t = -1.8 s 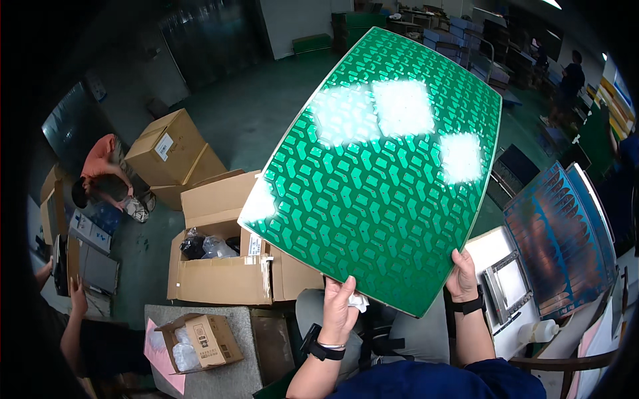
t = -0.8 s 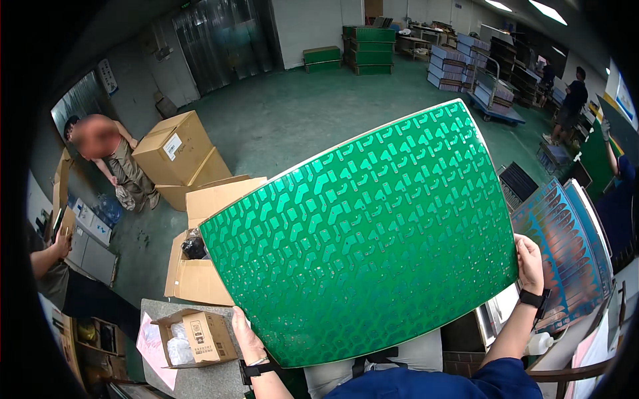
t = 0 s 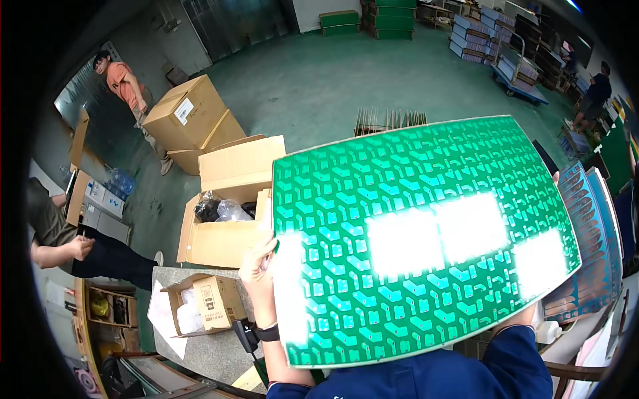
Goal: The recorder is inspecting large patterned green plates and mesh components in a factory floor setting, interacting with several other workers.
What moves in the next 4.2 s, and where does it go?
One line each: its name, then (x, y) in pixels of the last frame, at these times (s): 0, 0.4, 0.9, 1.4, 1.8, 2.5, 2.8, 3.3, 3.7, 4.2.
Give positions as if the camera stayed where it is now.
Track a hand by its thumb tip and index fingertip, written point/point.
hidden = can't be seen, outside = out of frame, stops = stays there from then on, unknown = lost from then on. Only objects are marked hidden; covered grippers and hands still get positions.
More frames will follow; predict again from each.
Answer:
green patterned circuit board: (429, 239) (422, 233) (424, 226) (390, 185) (388, 190) (390, 176) (382, 149) (390, 137) (420, 123) (446, 135)
small white cloth: hidden (283, 282) hidden hidden hidden hidden hidden (335, 268) (348, 278) (346, 278)
left hand: (274, 255)/(269, 240) (279, 255)/(286, 245) (305, 262)/(310, 246) (277, 257)/(277, 237) (271, 262)/(268, 242) (273, 257)/(271, 237) (286, 242)/(280, 224) (314, 239)/(313, 224) (338, 248)/(347, 236) (341, 253)/(348, 246)
right hand: (546, 201)/(543, 189) (541, 226)/(537, 213) (540, 224)/(534, 210) (537, 207)/(526, 193) (517, 209)/(506, 196) (507, 202)/(487, 188) (432, 239)/(424, 219) (452, 224)/(456, 210) (497, 202)/(490, 191) (518, 199)/(518, 185)

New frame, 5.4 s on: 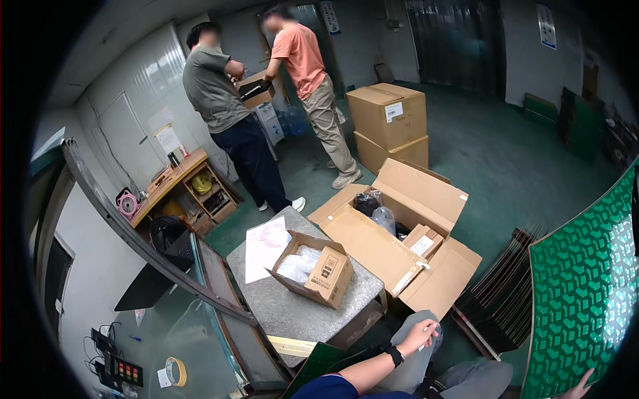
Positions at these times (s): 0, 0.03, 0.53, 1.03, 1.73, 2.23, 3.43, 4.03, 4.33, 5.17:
green patterned circuit board: (591, 304) (591, 304) (605, 272) (544, 261) (535, 264) (522, 273) hidden hidden hidden hidden
green patterned circuit board: hidden hidden hidden hidden hidden hidden (537, 266) (557, 247) (521, 232) (506, 292)
small white cloth: (429, 337) (428, 338) (429, 326) (424, 324) hidden hidden hidden (480, 336) hidden hidden
left hand: (434, 325)/(438, 326) (435, 325)/(438, 326) (437, 322)/(437, 320) (432, 318)/(432, 318) (427, 320)/(428, 321) (429, 321)/(430, 321) (433, 320)/(431, 318) (487, 313)/(500, 303) (454, 309)/(462, 294) (394, 294)/(403, 288)

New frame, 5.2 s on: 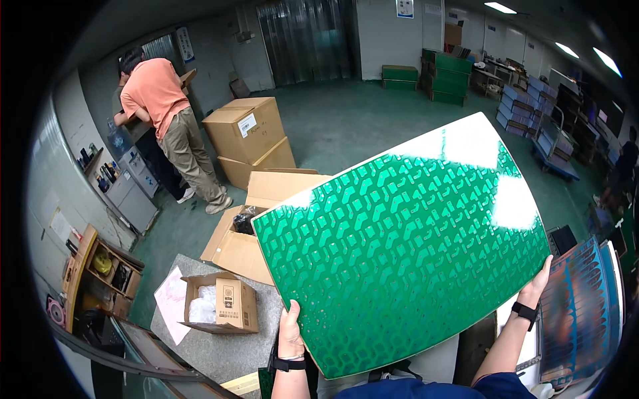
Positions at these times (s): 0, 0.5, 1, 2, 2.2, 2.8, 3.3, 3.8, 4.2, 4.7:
green patterned circuit board: (404, 249) (406, 257) (397, 268) (421, 276) (423, 279) (404, 259) (414, 245) (434, 249) (454, 261) (455, 255)
left hand: (294, 299)/(302, 289) (295, 300)/(302, 294) (282, 298)/(292, 294) (308, 282)/(289, 259) (299, 288)/(308, 276) (300, 294)/(302, 280) (288, 302)/(284, 284) (293, 305)/(290, 287) (296, 312)/(301, 294) (293, 313)/(294, 295)
right hand: (549, 253)/(537, 242) (543, 264)/(531, 254) (541, 257)/(529, 258) (535, 212)/(527, 200) (528, 222)/(518, 210) (530, 277)/(522, 265) (524, 280)/(520, 269) (529, 280)/(526, 267) (537, 287)/(535, 272) (542, 291)/(541, 278)

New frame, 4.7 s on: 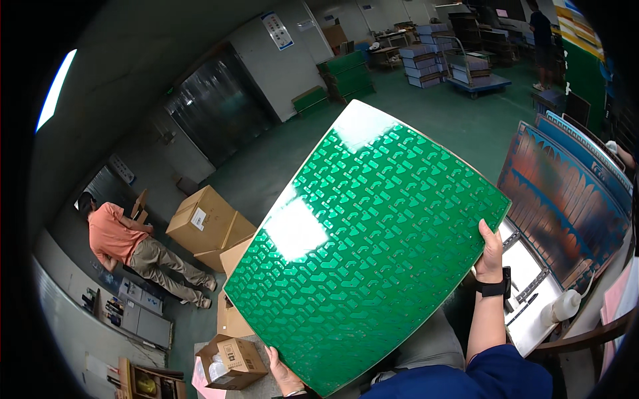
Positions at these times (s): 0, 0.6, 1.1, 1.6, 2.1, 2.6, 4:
green patterned circuit board: (359, 244) (350, 235) (383, 171) (353, 187) (350, 218) (357, 219) hidden
small white cloth: hidden hidden (276, 343) (265, 295) (275, 290) hidden hidden
left hand: (271, 348)/(270, 335) (293, 318)/(297, 307) (265, 310)/(272, 306) (259, 288)/(262, 288) (272, 289)/(274, 287) (276, 287)/(278, 286) (289, 291)/(290, 276)
right hand: (482, 221)/(476, 208) (440, 244)/(426, 224) (433, 182)/(430, 173) (378, 177)/(379, 167) (364, 217)/(363, 205) (368, 219)/(368, 208) (372, 243)/(375, 239)

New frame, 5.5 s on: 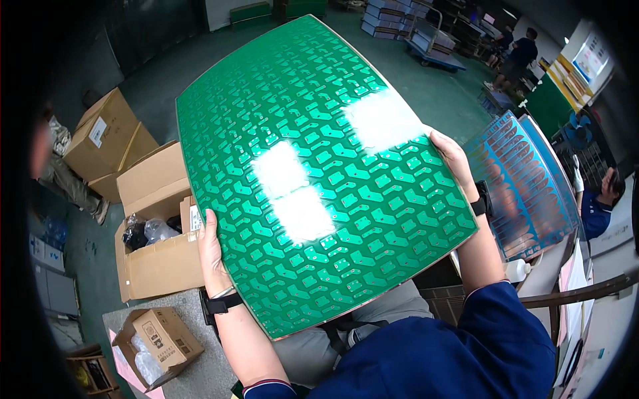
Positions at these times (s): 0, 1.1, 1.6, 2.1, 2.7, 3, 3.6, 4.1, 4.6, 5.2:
green patterned circuit board: (315, 175) (308, 118) (293, 136) (332, 195) (309, 181) (295, 170) (293, 142) (273, 118) (272, 106) (316, 137)
small white cloth: hidden (219, 245) hidden hidden hidden hidden hidden (189, 231) (192, 235) (197, 222)
left hand: (208, 208)/(220, 197) (213, 213)/(223, 207) (202, 212)/(207, 204) (214, 209)/(203, 191) (206, 208)/(218, 195) (197, 208)/(205, 196) (195, 214)/(199, 200) (193, 219)/(195, 202) (189, 219)/(206, 211) (202, 219)/(190, 206)
right hand: (432, 133)/(412, 128) (443, 115)/(433, 122) (428, 110)/(418, 103) (438, 98)/(431, 93) (433, 105)/(404, 96) (438, 151)/(421, 143) (436, 164)/(422, 150) (424, 173)/(416, 159) (427, 179)/(416, 165) (434, 159)/(422, 152)

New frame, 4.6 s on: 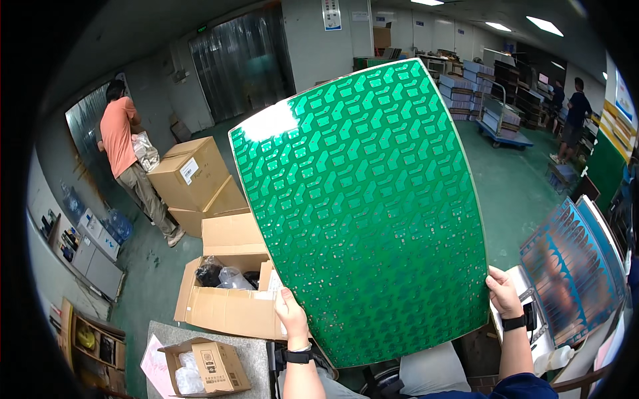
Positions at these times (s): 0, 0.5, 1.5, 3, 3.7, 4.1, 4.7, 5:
green patterned circuit board: (367, 209) (400, 239) (383, 232) hidden hidden hidden hidden hidden
green patterned circuit board: hidden hidden hidden hidden (415, 222) (385, 253) (382, 235) (385, 226)
small white cloth: (281, 299) (284, 288) (259, 294) (292, 293) (292, 293) hidden hidden hidden
left hand: (282, 287)/(297, 283) (289, 287)/(280, 274) (255, 288)/(258, 286) (279, 283)/(293, 295) (289, 286)/(292, 278) (302, 281)/(319, 278) (308, 285)/(316, 280) (309, 290)/(316, 286)
right hand: (488, 279)/(480, 266) (494, 264)/(485, 257) (396, 236)/(397, 229) (372, 263)/(376, 258) (496, 202)/(486, 206) (501, 247)/(485, 247) (498, 232)/(490, 242) (497, 202)/(485, 208)

